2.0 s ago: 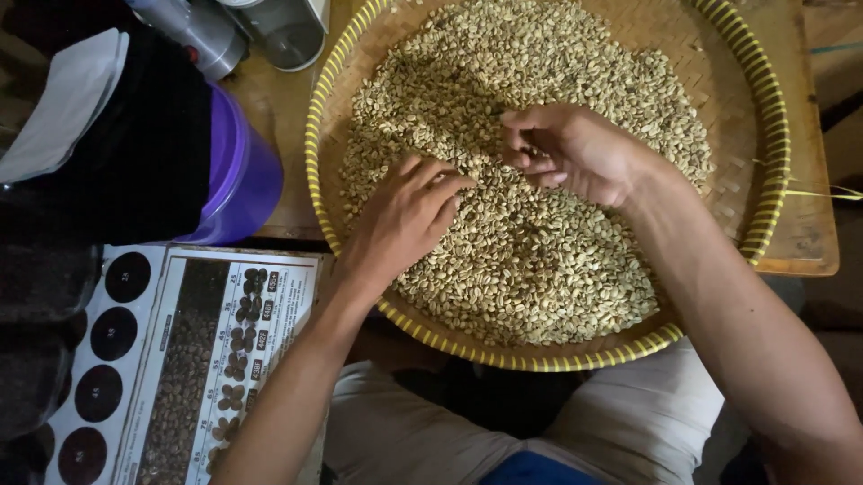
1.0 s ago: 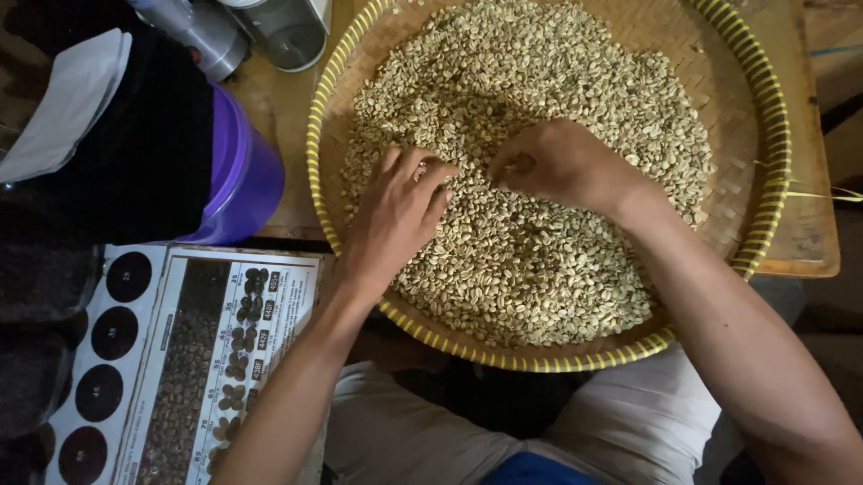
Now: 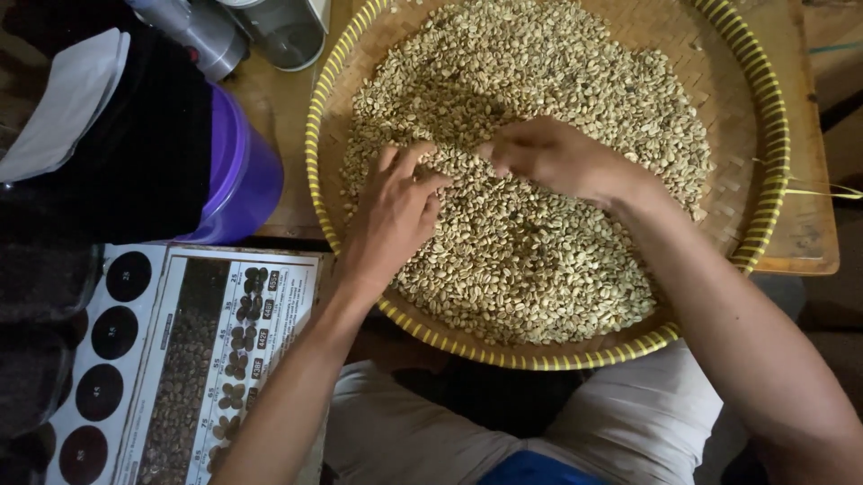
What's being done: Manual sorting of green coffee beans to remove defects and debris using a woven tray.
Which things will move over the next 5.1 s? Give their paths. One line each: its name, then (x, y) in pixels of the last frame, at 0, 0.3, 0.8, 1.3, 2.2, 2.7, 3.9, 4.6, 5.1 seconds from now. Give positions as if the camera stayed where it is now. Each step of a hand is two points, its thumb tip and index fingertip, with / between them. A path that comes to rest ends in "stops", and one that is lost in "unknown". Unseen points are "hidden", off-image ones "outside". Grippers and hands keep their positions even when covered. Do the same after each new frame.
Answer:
small handful of defective coffee beans: hidden hidden hidden hidden hidden hidden (575, 60) (576, 83) (590, 83)
left hand: (433, 199)/(447, 190) (435, 201)/(444, 198) (435, 193)/(449, 187) (437, 195)/(453, 184) (436, 188)/(443, 178) (489, 245)/(467, 209) (457, 200)/(459, 160) (448, 191)/(450, 181) (450, 200)/(450, 198)
right hand: (495, 151)/(491, 179) (493, 182)/(469, 182) (501, 203)/(479, 207) (512, 132)/(488, 138) (516, 156)/(493, 154) (519, 121)/(510, 135) (560, 77)/(545, 63) (555, 106)/(547, 90) (565, 98)/(558, 87)

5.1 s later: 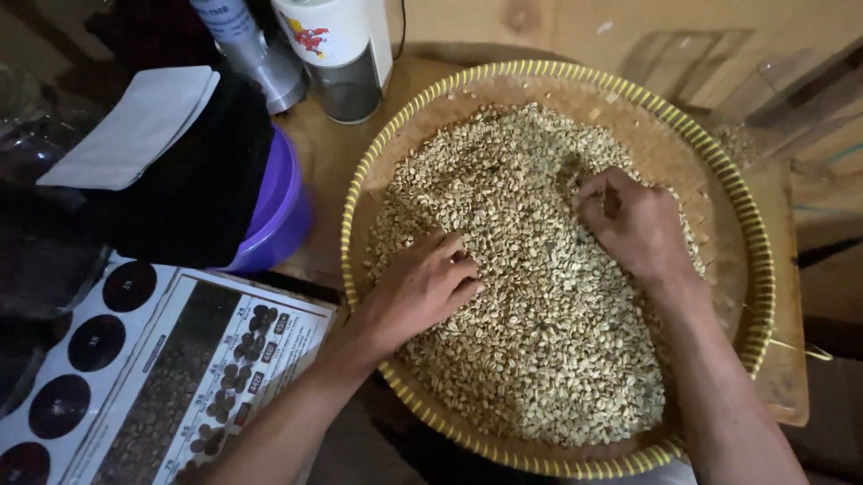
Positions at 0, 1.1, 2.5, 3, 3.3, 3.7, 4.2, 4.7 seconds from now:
small handful of defective coffee beans: (610, 202) hidden (604, 234) hidden hidden hidden hidden hidden
left hand: (476, 278)/(476, 276) (474, 277)/(470, 271) (496, 291)/(494, 242) (453, 265)/(477, 240) (482, 280)/(495, 269) (471, 273)/(488, 259) (475, 290)/(479, 282) (473, 288)/(477, 281)
right hand: (586, 209)/(582, 199) (561, 279)/(546, 270) (581, 206)/(597, 238) (573, 255)/(548, 263) (561, 265)/(531, 263) (568, 224)/(543, 227) (560, 278)/(545, 272) (568, 306)/(552, 301)

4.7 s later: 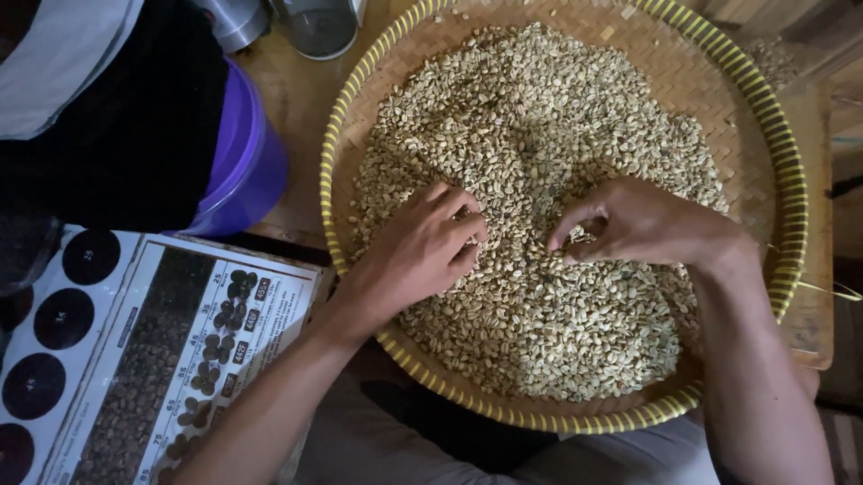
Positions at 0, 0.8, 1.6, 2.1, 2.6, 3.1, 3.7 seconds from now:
left hand: (466, 244)/(470, 237) (469, 239)/(476, 231) (473, 248)/(475, 236) (476, 246)/(483, 231) (481, 246)/(482, 224) (478, 248)/(486, 227) (482, 244)/(495, 209)
right hand: (573, 262)/(555, 256) (601, 174)/(615, 201) (555, 255)/(527, 244) (539, 263)/(515, 233) (554, 267)/(532, 248) (546, 267)/(518, 242) (559, 184)/(548, 194)

